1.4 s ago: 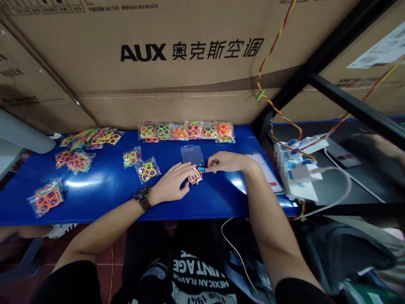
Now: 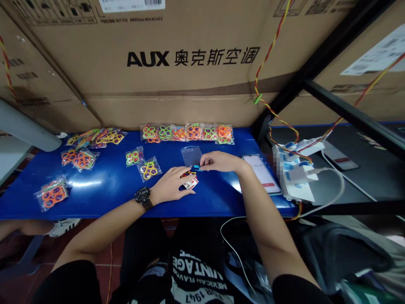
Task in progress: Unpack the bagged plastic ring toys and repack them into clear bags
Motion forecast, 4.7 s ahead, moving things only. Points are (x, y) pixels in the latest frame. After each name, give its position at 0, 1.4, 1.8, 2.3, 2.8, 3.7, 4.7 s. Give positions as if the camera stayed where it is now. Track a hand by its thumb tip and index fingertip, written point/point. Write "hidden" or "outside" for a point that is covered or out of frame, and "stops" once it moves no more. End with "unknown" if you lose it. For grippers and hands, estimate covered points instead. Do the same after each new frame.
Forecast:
yellow ring toy: (149, 170) (149, 170) (149, 170) (149, 170) (149, 171) (165, 164) (167, 156)
clear plastic bag: (149, 169) (149, 169) (149, 169) (149, 169) (150, 169) (166, 164) (168, 157)
left hand: (194, 194)/(195, 177) (197, 192)/(197, 180) (194, 187)/(195, 179) (196, 189)/(195, 179) (154, 181)/(153, 162) (168, 175)/(172, 155) (168, 164)/(169, 142)
right hand: (200, 169)/(201, 168) (195, 163)/(187, 157) (197, 167)/(188, 158) (192, 162)/(185, 155) (189, 158)/(183, 156) (178, 153)/(174, 152) (178, 151)/(173, 151)

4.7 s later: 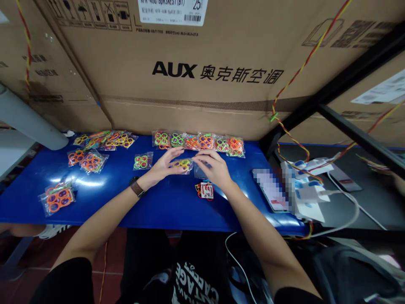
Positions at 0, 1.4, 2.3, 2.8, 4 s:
left hand: (185, 173)/(185, 150) (185, 168)/(183, 160) (187, 166)/(186, 165) (188, 169)/(187, 165) (183, 161)/(187, 161)
right hand: (195, 161)/(190, 160) (198, 156)/(195, 154) (197, 156)/(196, 151) (194, 163)/(192, 163) (194, 164)/(193, 163)

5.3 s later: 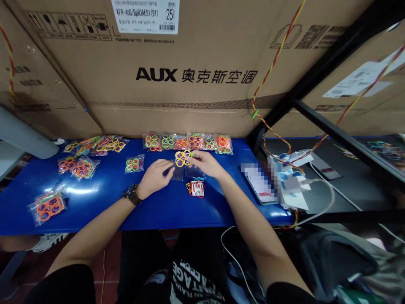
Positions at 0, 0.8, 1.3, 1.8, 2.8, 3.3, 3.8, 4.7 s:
yellow ring toy: (183, 158) (183, 163) (183, 162) (179, 178) (176, 194) stops
red and white paper card: hidden hidden (174, 159) (153, 151) (176, 190) (170, 192) (176, 189) (174, 187)
left hand: (175, 169)/(177, 165) (174, 164)/(176, 166) (172, 162)/(171, 164) (148, 154)/(147, 157) (177, 195)/(177, 194) (169, 195)/(168, 199) (176, 192)/(175, 196) (171, 204)/(168, 202)
right hand: (185, 159)/(186, 161) (182, 161)/(180, 162) (182, 159)/(181, 162) (176, 175)/(178, 177) (180, 182)/(173, 183) (180, 184)/(175, 185) (178, 181)/(174, 184) (176, 186)/(170, 180)

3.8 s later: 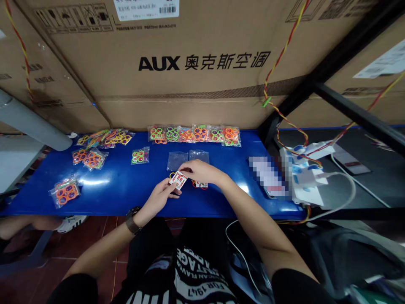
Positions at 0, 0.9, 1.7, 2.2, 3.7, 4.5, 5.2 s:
green ring toy: (138, 156) (138, 156) (138, 156) (138, 156) (138, 156) (139, 156) (164, 167)
clear plastic bag: (140, 155) (140, 155) (140, 155) (140, 155) (140, 155) (141, 155) (167, 166)
left hand: (179, 182)/(178, 187) (174, 194)/(172, 192) (179, 188)/(175, 182) (182, 194)/(186, 172) (185, 190)/(187, 170) (144, 157)/(142, 142) (171, 163)/(175, 154)
right hand: (181, 172)/(178, 175) (179, 177)/(174, 171) (190, 159)/(189, 161) (190, 164)/(194, 167) (191, 173)/(194, 172) (188, 154)/(187, 156) (184, 155)/(178, 149)

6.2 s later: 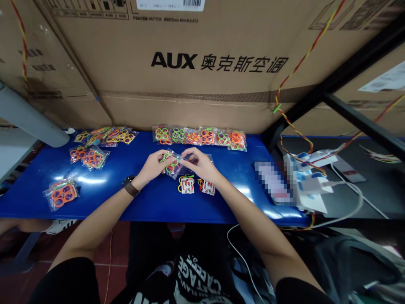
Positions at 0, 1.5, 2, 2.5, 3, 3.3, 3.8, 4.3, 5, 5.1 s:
green ring toy: (169, 163) (166, 159) (168, 158) (168, 156) (168, 157) (172, 156) (178, 157) (176, 159) (192, 148) (194, 147)
clear plastic bag: (172, 165) (169, 160) (171, 160) (175, 160) (175, 157) (175, 157) (178, 158) (173, 161) (161, 148) (152, 149)
left hand: (175, 159)/(173, 156) (171, 153)/(169, 148) (175, 159)/(174, 150) (173, 155)/(172, 152) (172, 156)/(172, 153) (172, 158)/(174, 152) (178, 164)/(179, 152) (173, 153)/(179, 153) (149, 138)/(156, 148) (140, 141)/(147, 151)
right hand: (181, 162)/(181, 155) (180, 165)/(181, 151) (178, 168)/(178, 166) (186, 160)/(187, 165) (184, 161)/(185, 159) (184, 159)/(183, 158) (182, 161)/(182, 160) (181, 163)/(180, 160) (195, 146)/(196, 149) (197, 145)/(198, 149)

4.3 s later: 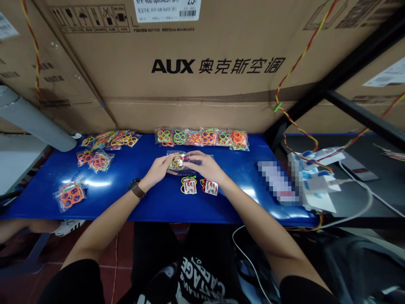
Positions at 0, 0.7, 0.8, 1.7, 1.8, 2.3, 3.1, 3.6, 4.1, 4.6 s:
green ring toy: (178, 160) (194, 149) (195, 148) (186, 157) (185, 158) (171, 174) (167, 191) stops
red and white paper card: hidden hidden hidden hidden hidden (164, 178) (163, 192) (165, 192) (161, 186) (171, 173)
clear plastic bag: (175, 162) (163, 150) (154, 151) (165, 163) stops
left hand: (175, 155)/(181, 154) (151, 141)/(159, 150) (144, 144)/(150, 153) (167, 175)/(169, 169) (169, 173)/(170, 168) (164, 175)/(164, 179) (160, 197)/(157, 198) (162, 198)/(159, 200) (154, 189)/(153, 190) (165, 174)/(161, 173)
right hand: (184, 164)/(182, 162) (196, 148)/(197, 150) (198, 146)/(200, 150) (190, 156)/(191, 156) (189, 157)/(190, 157) (176, 170)/(178, 171) (166, 183)/(167, 180) (168, 181)/(168, 181) (192, 164)/(188, 157) (205, 158)/(202, 151)

